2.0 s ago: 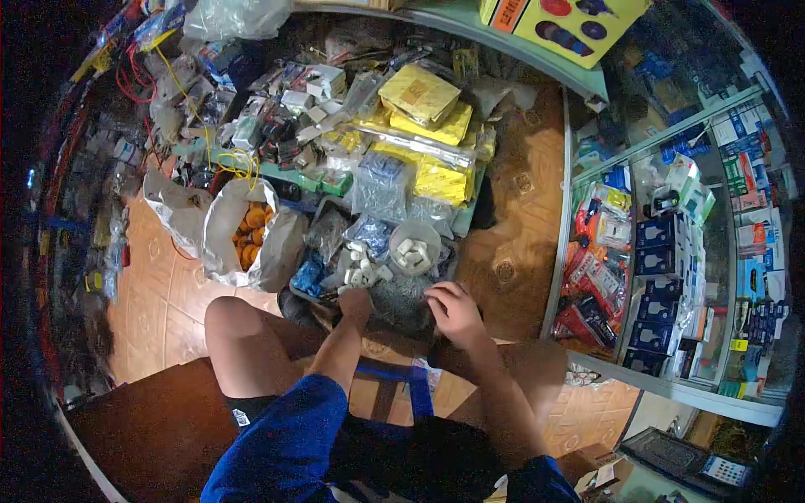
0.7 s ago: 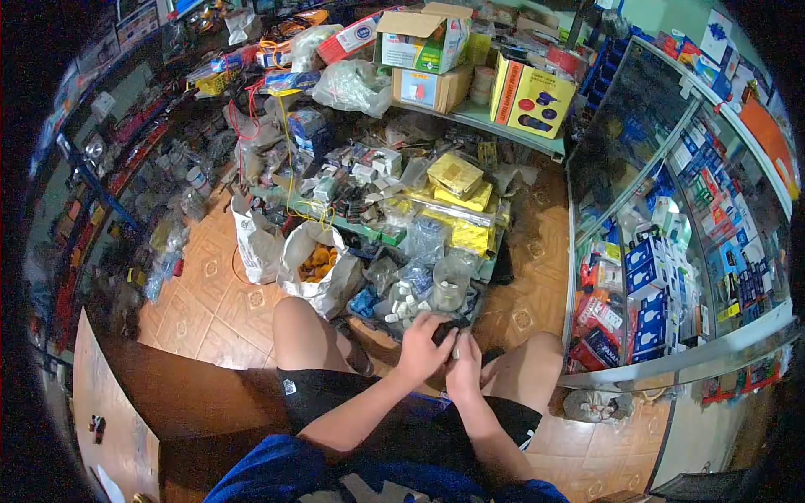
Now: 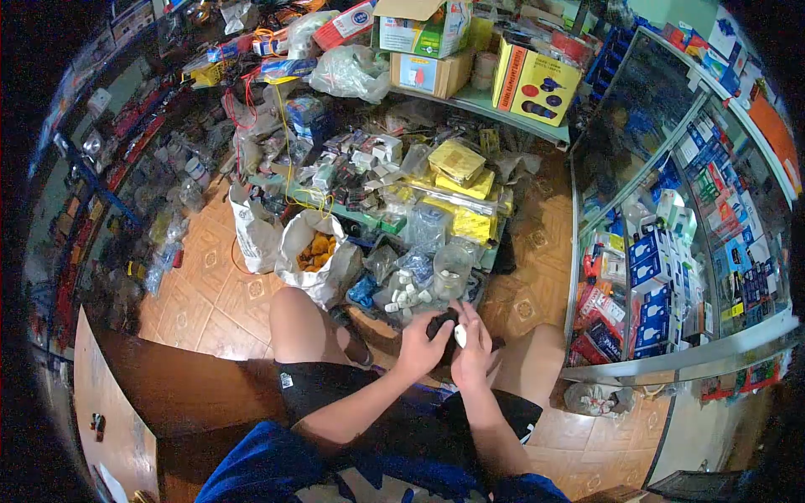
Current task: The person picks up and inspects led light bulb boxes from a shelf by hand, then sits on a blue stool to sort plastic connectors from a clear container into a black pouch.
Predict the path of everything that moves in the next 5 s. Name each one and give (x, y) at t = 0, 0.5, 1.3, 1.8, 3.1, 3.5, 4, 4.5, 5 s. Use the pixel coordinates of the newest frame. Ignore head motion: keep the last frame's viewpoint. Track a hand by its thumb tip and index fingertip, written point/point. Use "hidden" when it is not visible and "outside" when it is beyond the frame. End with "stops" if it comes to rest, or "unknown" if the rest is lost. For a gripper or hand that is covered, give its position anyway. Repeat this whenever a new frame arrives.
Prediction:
black cloth: (440, 324) (458, 340) (406, 301) (394, 328) (455, 305) (444, 317) (451, 331) (442, 318) (462, 322)
white plastic connector: (460, 336) (460, 321) (459, 294) (445, 265) hidden hidden hidden hidden hidden
left hand: (448, 324)/(441, 314) (458, 346)/(461, 330) (410, 293)/(404, 293) (399, 318)/(390, 317) (458, 307)/(454, 290) (453, 316)/(448, 306) (459, 333)/(457, 321) (453, 316)/(446, 309) (461, 335)/(464, 318)
right hand: (476, 318)/(462, 303) (476, 315)/(457, 305) (463, 282)/(460, 276) (448, 275)/(442, 270) (476, 291)/(462, 282) (464, 316)/(451, 308) (473, 309)/(458, 299) (481, 308)/(461, 292) (473, 306)/(458, 295)

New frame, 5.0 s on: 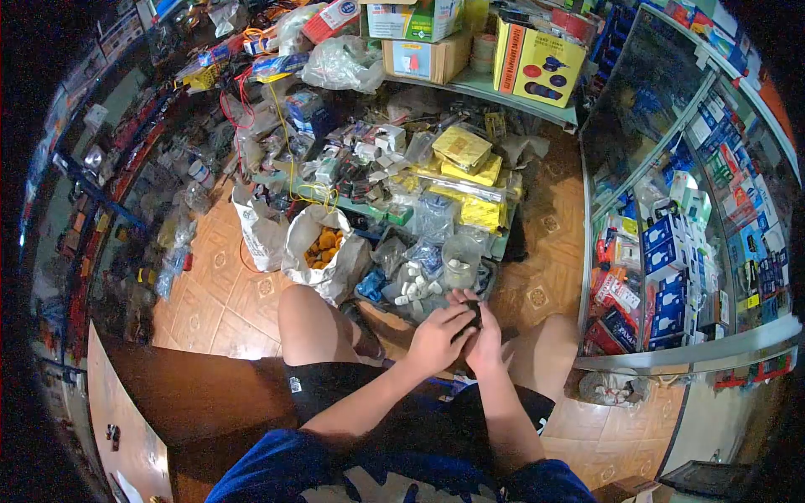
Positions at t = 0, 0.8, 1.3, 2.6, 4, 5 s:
black cloth: (469, 319) (476, 308) (450, 285) (401, 245) (447, 281) (449, 315)
white plastic connector: (475, 316) (485, 304) (447, 278) (455, 243) hidden hidden
white plastic connector: hidden hidden hidden hidden (472, 289) (475, 309)
left hand: (468, 333)/(471, 315) (468, 335)/(476, 312) (446, 310)/(451, 288) (399, 239)/(391, 234) (447, 274)/(442, 262) (460, 316)/(460, 295)
right hand: (481, 302)/(465, 291) (492, 296)/(471, 280) (457, 270)/(440, 268) (448, 246)/(453, 249) (484, 266)/(467, 253) (477, 318)/(476, 290)

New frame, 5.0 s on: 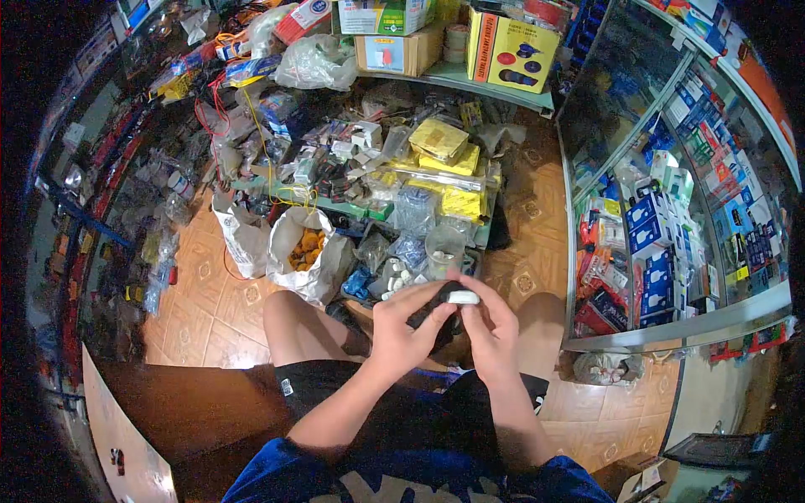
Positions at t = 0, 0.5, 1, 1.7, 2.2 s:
black cloth: (438, 306) (461, 308) (463, 312) (458, 303) (453, 298)
white plastic connector: (463, 298) (483, 298) (491, 292) (474, 305) (481, 293)
left hand: (449, 306)/(447, 284) (455, 334)/(457, 300) (460, 332)/(463, 301) (454, 320)/(458, 300) (453, 314)/(450, 299)
right hand: (466, 306)/(462, 278) (485, 304)/(478, 289) (483, 301)/(489, 279) (459, 320)/(468, 301) (468, 300)/(474, 283)

